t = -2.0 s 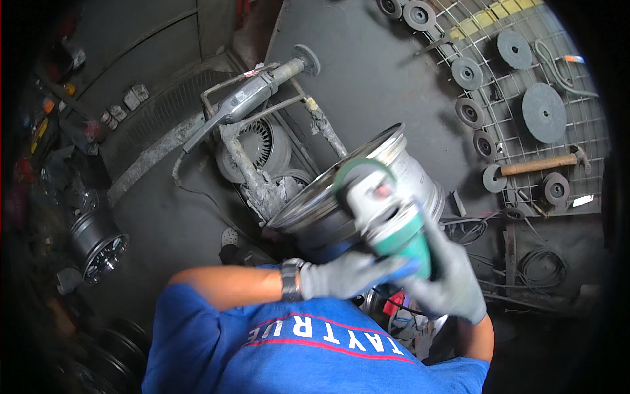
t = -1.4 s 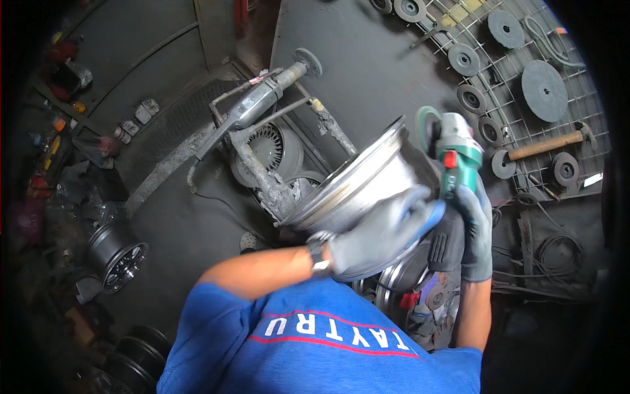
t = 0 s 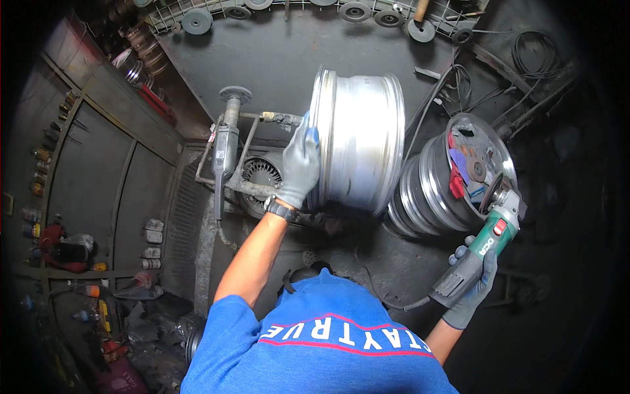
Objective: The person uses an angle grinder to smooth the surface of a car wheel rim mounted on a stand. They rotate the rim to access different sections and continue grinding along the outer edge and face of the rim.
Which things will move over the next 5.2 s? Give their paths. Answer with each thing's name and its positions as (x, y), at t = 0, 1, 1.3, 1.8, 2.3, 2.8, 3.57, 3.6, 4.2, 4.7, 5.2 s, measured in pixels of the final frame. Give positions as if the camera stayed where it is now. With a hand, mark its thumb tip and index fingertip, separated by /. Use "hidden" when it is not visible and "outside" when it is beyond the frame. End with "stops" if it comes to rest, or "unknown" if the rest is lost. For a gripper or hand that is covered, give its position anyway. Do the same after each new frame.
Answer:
green angle grinder: (487, 246) (475, 332) (473, 310) (448, 288) (438, 297) (448, 287) (487, 310) (489, 309) (490, 301) (472, 294) (467, 237)
silver five-spoke wheel rim: (354, 143) (354, 147) (358, 143) (364, 140) (368, 144) (370, 149) (360, 156) (358, 157) (312, 144) (318, 147) (319, 139)
left hand: (312, 133)/(309, 116) (323, 118)/(315, 108) (322, 195)/(318, 172) (323, 143)/(328, 140) (337, 134)/(345, 145) (345, 135)/(354, 142) (359, 183)/(356, 169) (358, 185)/(355, 171) (321, 119)/(310, 130) (335, 132)/(336, 147) (268, 106)/(267, 101)
right hand: (494, 252)/(484, 233) (482, 336)/(478, 315) (481, 319)/(476, 296) (458, 305)/(459, 275) (464, 310)/(452, 287) (469, 299)/(460, 276) (496, 314)/(490, 297) (497, 313)/(491, 296) (500, 306)/(494, 288) (486, 303)/(481, 285) (489, 247)/(479, 229)

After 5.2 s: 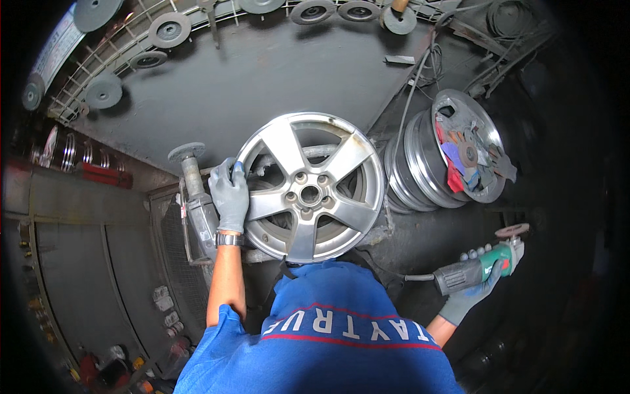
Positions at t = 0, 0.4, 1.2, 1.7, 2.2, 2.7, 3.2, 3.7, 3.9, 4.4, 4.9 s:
green angle grinder: (484, 266) (511, 244) (540, 100) (494, 61) (460, 53) (460, 61) (462, 55) stops
silver five-spoke wheel rim: (309, 189) (309, 188) (286, 195) (278, 195) (281, 196) (293, 189) (305, 187) stops
left hand: (235, 168)/(230, 160) (234, 169)/(232, 164) (251, 253)/(247, 254) (271, 265)/(263, 265) (276, 270)/(267, 264) (283, 261)/(275, 260) (295, 261)/(282, 260) (273, 255)/(271, 249) (256, 251)/(259, 242) (266, 254)/(268, 245) (286, 263)/(293, 256)
right hand: (502, 264)/(491, 247) (528, 242)/(517, 220) (552, 98)/(543, 84) (484, 56)/(490, 52) (452, 49)/(450, 45) (452, 64)/(451, 64) (375, 154)/(372, 145) (304, 112)/(306, 104) (242, 148)/(246, 140) (367, 129)/(361, 127) (379, 202)/(367, 199)

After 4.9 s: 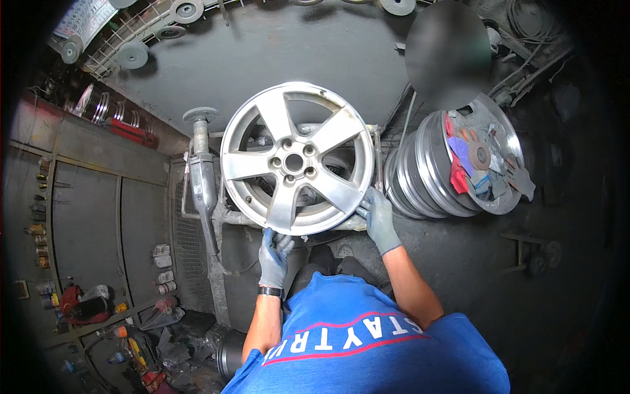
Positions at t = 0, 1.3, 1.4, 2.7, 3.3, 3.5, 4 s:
left hand: (267, 231)/(277, 228) (216, 204)/(225, 202) (213, 191)/(222, 188) (236, 195)/(243, 191) (230, 169)/(234, 165) (231, 171)/(235, 169) (235, 187)/(238, 181)
right hand: (372, 189)/(363, 185) (292, 86)/(302, 86) (314, 83)/(321, 85) (273, 97)/(282, 90) (383, 175)/(386, 174) (364, 197)/(374, 195) (302, 156)/(298, 156)

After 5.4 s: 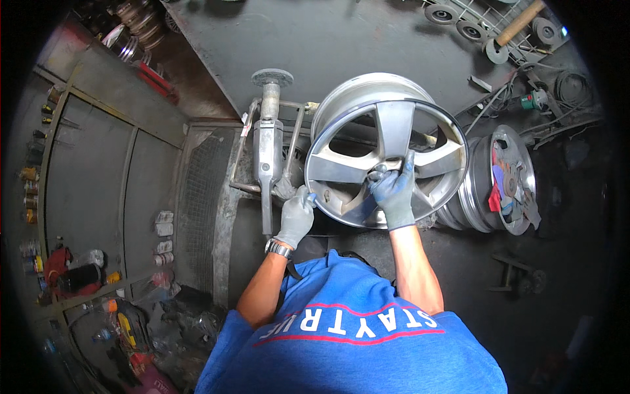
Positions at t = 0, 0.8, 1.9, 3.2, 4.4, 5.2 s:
silver five-spoke wheel rim: (384, 153) (391, 217) (388, 254) (394, 223) (406, 211) (395, 223)
left hand: (311, 197)/(310, 192) (356, 188)/(336, 159) (394, 235)/(367, 225) (368, 228)/(348, 229) (359, 175)/(337, 186) (368, 203)/(345, 209)
right hand: (413, 152)/(396, 150) (386, 235)/(369, 231) (386, 251)/(374, 239) (421, 211)/(411, 206) (479, 147)/(462, 138) (431, 220)/(417, 211)

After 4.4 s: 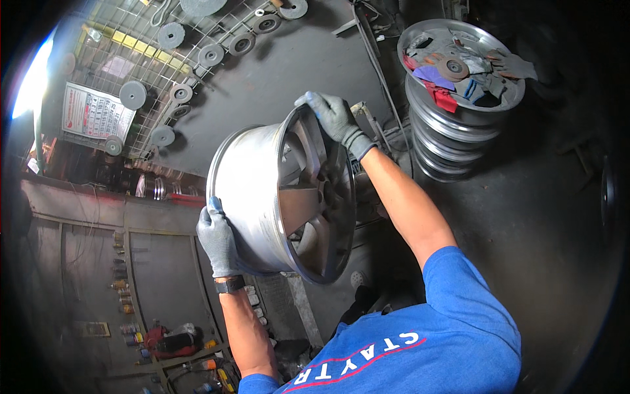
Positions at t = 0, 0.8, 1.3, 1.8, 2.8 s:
silver five-spoke wheel rim: (282, 195) (280, 209) (318, 239) (344, 278) (283, 336)
left hand: (210, 201)/(222, 211) (220, 211)/(228, 220) (258, 246)/(265, 250) (298, 296)/(303, 295) (302, 366)/(297, 367)
right hand: (308, 95)/(300, 104) (332, 184)/(328, 184) (347, 214)/(339, 216) (371, 261)/(366, 257) (276, 353)/(271, 338)

